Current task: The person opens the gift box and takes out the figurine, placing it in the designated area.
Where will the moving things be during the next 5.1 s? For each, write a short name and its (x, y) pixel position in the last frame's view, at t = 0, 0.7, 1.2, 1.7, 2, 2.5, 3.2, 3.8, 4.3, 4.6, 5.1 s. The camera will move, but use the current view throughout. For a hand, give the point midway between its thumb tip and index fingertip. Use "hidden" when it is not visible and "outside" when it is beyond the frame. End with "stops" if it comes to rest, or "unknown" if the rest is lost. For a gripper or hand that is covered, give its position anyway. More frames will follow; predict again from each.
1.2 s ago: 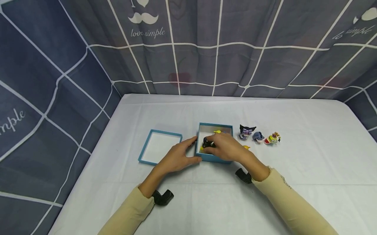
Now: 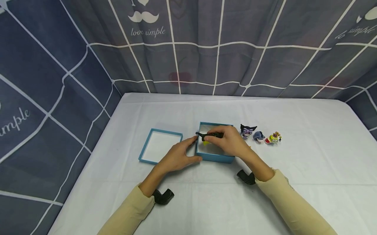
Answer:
black and yellow pointy-eared figurine: (211, 136) (215, 134) (217, 134) (219, 131) (221, 132) (226, 133) (241, 137) (261, 145) (266, 147) stops
right hand: (204, 137) (207, 135) (210, 137) (214, 132) (216, 132) (220, 134) (234, 139) (253, 147) (258, 149) stops

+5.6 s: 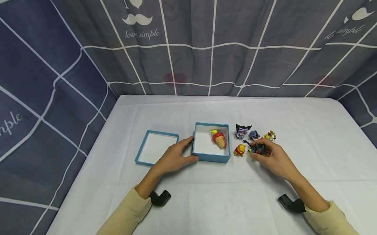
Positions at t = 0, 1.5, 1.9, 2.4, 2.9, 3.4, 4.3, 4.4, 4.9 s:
red and yellow alien ice-cream cone figurine: (219, 138) (219, 138) (219, 138) (219, 138) (219, 138) (214, 136) (205, 138) (205, 138) (203, 141)
right hand: (251, 150) (255, 145) (255, 141) (234, 139) (208, 135) (204, 132) stops

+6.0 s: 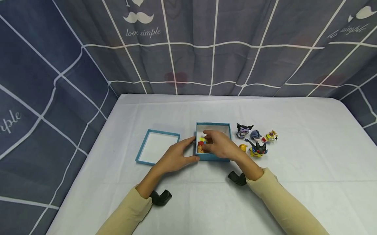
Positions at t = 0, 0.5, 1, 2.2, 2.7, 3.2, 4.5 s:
red and yellow alien ice-cream cone figurine: (201, 145) (203, 143) (202, 141) (206, 137) (210, 134) (221, 137) (272, 140)
right hand: (202, 139) (200, 140) (198, 142) (202, 136) (205, 134) (217, 136) (269, 140)

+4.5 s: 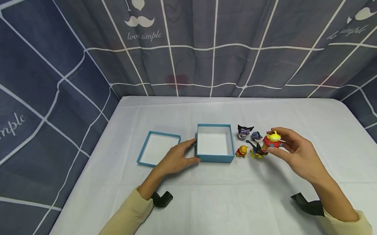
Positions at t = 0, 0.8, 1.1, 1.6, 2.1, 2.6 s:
red and yellow alien ice-cream cone figurine: (272, 141) (282, 145) (282, 146) (277, 149) stops
right hand: (269, 141) (281, 145) (280, 148) (275, 151) stops

